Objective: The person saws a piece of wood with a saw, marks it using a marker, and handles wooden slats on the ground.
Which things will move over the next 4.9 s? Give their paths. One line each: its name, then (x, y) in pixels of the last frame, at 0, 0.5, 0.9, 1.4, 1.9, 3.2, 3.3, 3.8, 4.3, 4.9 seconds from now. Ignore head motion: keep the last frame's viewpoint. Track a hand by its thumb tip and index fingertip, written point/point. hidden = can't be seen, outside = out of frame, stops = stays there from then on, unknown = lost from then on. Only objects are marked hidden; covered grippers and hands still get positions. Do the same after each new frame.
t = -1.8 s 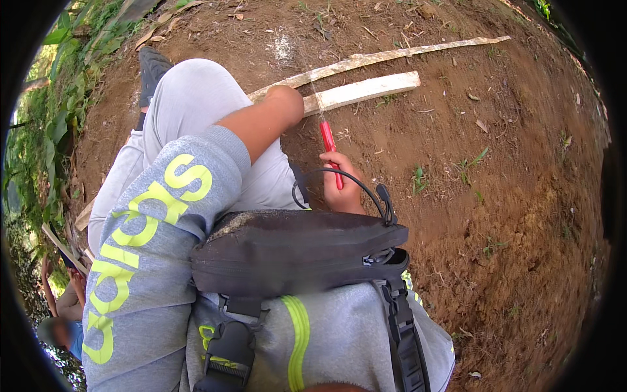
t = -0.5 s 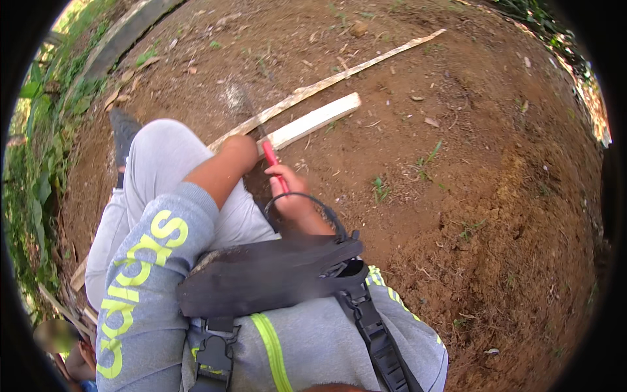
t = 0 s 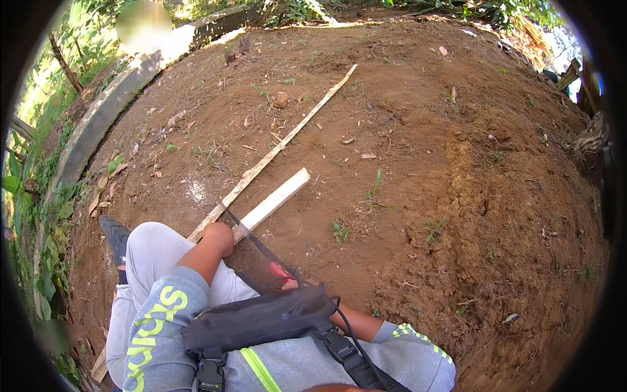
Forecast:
hand saw with blue blade and red handle: (264, 251) (344, 185) (388, 159) hidden hidden hidden hidden hidden hidden (289, 215)
pale wooden slat with saw cuts: (262, 211) (262, 181) (195, 176) (49, 319) hidden (177, 224) (174, 227) hidden hidden (209, 241)
left hand: (226, 248)/(222, 242) (252, 196)/(250, 186) (232, 177)/(223, 161) (94, 239)/(96, 218) (107, 243)/(99, 233) outside outside/(141, 391) (125, 383)/(130, 388) (121, 384)/(123, 389) unknown
right hand: (290, 288)/(283, 283) (338, 227)/(337, 218) (332, 202)/(340, 193) (272, 194)/(275, 178) (135, 235)/(114, 188) (220, 234)/(229, 220) (220, 238)/(230, 225) (233, 248)/(245, 238) (229, 248)/(240, 239) (226, 204)/(239, 195)

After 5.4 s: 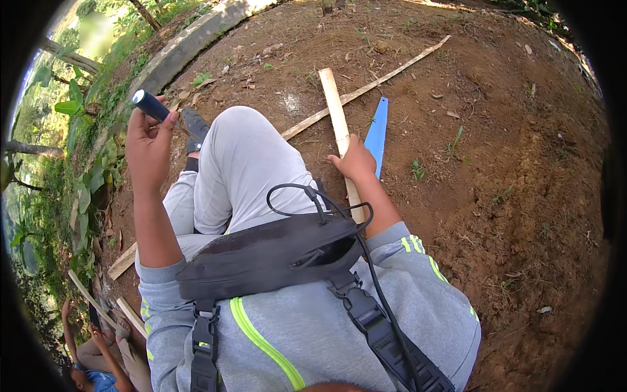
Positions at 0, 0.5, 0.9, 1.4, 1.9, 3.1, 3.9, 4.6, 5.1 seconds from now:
pale wooden slat with saw cuts: (343, 140) (365, 119) (362, 120) (353, 131) (351, 128) (341, 126) stops
blue-handled chisel: (159, 111) (170, 93) (214, 84) (265, 85) (304, 94) (330, 90) (355, 88) (367, 94) (352, 87)
left hand: (172, 112)/(161, 100) (179, 93)/(166, 76) (223, 91)/(213, 70) (269, 95)/(261, 73) (298, 107)/(297, 88) (330, 105)/(329, 90) (351, 101)/(347, 90) (127, 217)/(118, 214) (170, 323)/(164, 326)
right hand: (334, 158)/(353, 144) (363, 126)/(359, 117) (353, 124)/(359, 120) (340, 131)/(345, 137) (337, 147)/(330, 143) (351, 106)/(353, 90) (351, 86)/(352, 76) (373, 87)/(372, 80) (355, 83)/(354, 77)

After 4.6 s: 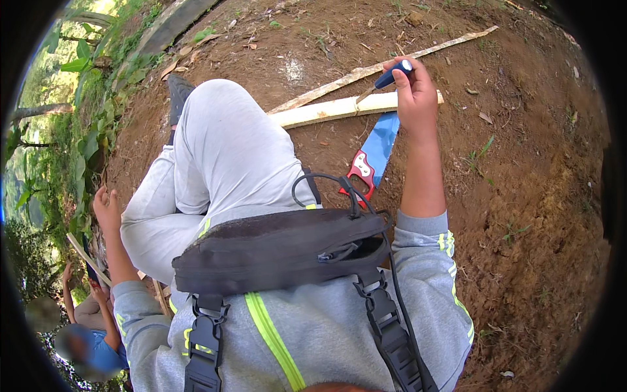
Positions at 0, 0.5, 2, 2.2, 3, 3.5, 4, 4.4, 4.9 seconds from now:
blue-handled chisel: (385, 79) (373, 64) hidden hidden hidden hidden hidden hidden (425, 64)
thick pale wooden block: hidden (130, 293) (130, 293) (130, 293) (130, 293) (130, 286) (127, 273) (126, 271) (85, 283)
left hand: (113, 191)/(105, 187) (157, 288)/(152, 290) (195, 291)/(198, 294) (184, 267)/(179, 265) (148, 260)/(150, 258) (132, 273)/(128, 277) (133, 274)/(125, 277) (134, 275)/(126, 277) (87, 292)/(82, 298)
right hand: (396, 70)/(396, 61) (373, 60)/(374, 52) (371, 28)/(379, 27) (372, 27)/(380, 26) (363, 28)/(372, 28) (399, 14)/(410, 16) (435, 33)/(445, 36) (445, 46)/(453, 48) (418, 44)/(429, 42)

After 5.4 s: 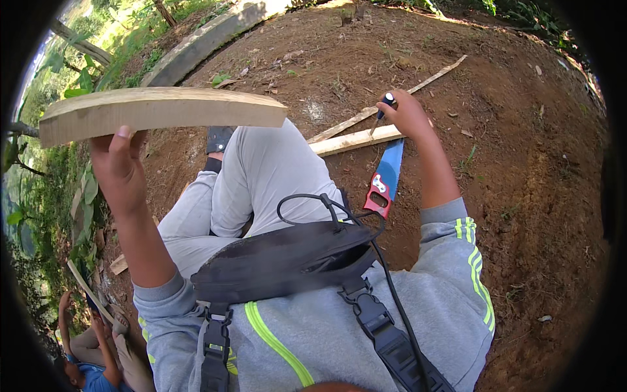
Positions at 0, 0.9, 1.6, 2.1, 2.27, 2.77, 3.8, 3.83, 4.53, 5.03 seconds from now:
blue-handled chisel: (382, 111) hidden hidden (382, 116) (394, 117) (387, 117) (376, 116) stops
thick pale wooden block: (162, 111) (384, 142) (377, 138) (465, 125) (465, 112) (415, 131) (447, 117) (461, 113) (406, 123) (413, 111)
left hand: (119, 132)/(108, 111) (372, 151)/(372, 104) (377, 145)/(374, 90) (393, 127)/(386, 118) (403, 126)/(392, 121) (396, 121)/(387, 118) (386, 123)/(370, 125) (387, 124)/(372, 126) (384, 126)/(374, 127) (380, 126)/(372, 127)
right hand: (377, 104)/(386, 103) (377, 107)/(367, 105) (351, 184)/(360, 165) (430, 177)/(439, 166) (455, 176)/(467, 160) (435, 185)/(446, 164) (438, 176)/(445, 162) (441, 173)/(448, 159) (431, 177)/(436, 158) (429, 175)/(433, 158)

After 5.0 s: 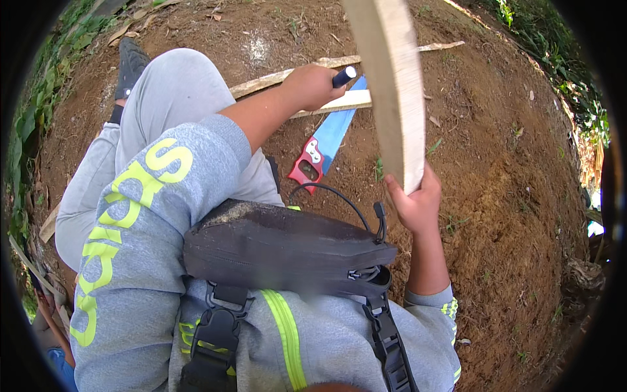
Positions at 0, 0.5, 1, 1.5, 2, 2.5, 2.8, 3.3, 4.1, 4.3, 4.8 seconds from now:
blue-handled chisel: (340, 79) (332, 78) (331, 82) (333, 82) (325, 79) (322, 79) (321, 79) (319, 77) (320, 76) (316, 82) (322, 123)
thick pale wooden block: (394, 88) (477, 101) (359, 99) (401, 104) (437, 116) (368, 114) (386, 93) (375, 109) (404, 118) (353, 101) (392, 140)
left hand: (342, 89)/(331, 86) (338, 89)/(325, 88) (343, 92)/(334, 85) (338, 93)/(324, 87) (335, 95)/(317, 87) (333, 97)/(315, 88) (328, 93)/(315, 84) (327, 93)/(311, 87) (328, 94)/(311, 89) (327, 97)/(309, 92) (299, 133)/(311, 116)
right hand: (388, 175)/(399, 154) (411, 167)/(416, 150) (372, 176)/(382, 160) (392, 172)/(399, 158) (382, 171)/(390, 153) (364, 173)/(371, 157) (366, 172)/(375, 150) (371, 174)/(380, 151) (375, 169)/(384, 146) (362, 171)/(371, 155) (381, 175)/(390, 169)

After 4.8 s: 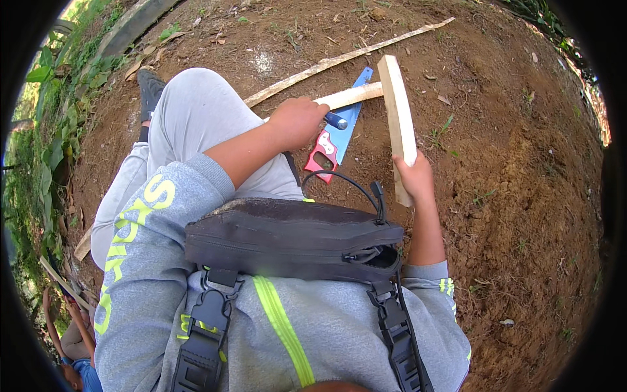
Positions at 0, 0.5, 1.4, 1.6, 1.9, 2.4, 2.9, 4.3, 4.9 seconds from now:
pale wooden slat with saw cuts: (327, 102) (319, 103) (312, 104) (312, 104) (314, 104) (314, 105) (310, 106) (305, 110) (313, 106)
blue-handled chisel: (332, 120) (318, 98) (348, 96) (334, 89) (342, 86) (353, 89) (338, 96) (325, 85) (328, 78)
thick pale wooden block: (399, 122) (388, 119) stops
left hand: (311, 130)/(320, 113) (281, 126)/(283, 118) (281, 120)/(281, 120) (279, 119)/(279, 120) (279, 119)/(279, 119) (280, 122)/(276, 119) (278, 123)/(277, 120) (276, 124)/(276, 120) (319, 89)/(315, 82)
right hand: (396, 159)/(405, 153) (367, 139)/(394, 116) (381, 66)/(372, 72) (353, 49)/(345, 61) (361, 47)/(353, 58) (394, 66)/(382, 70) (342, 63)/(336, 74) (305, 64)/(306, 75) (311, 68)/(322, 54)

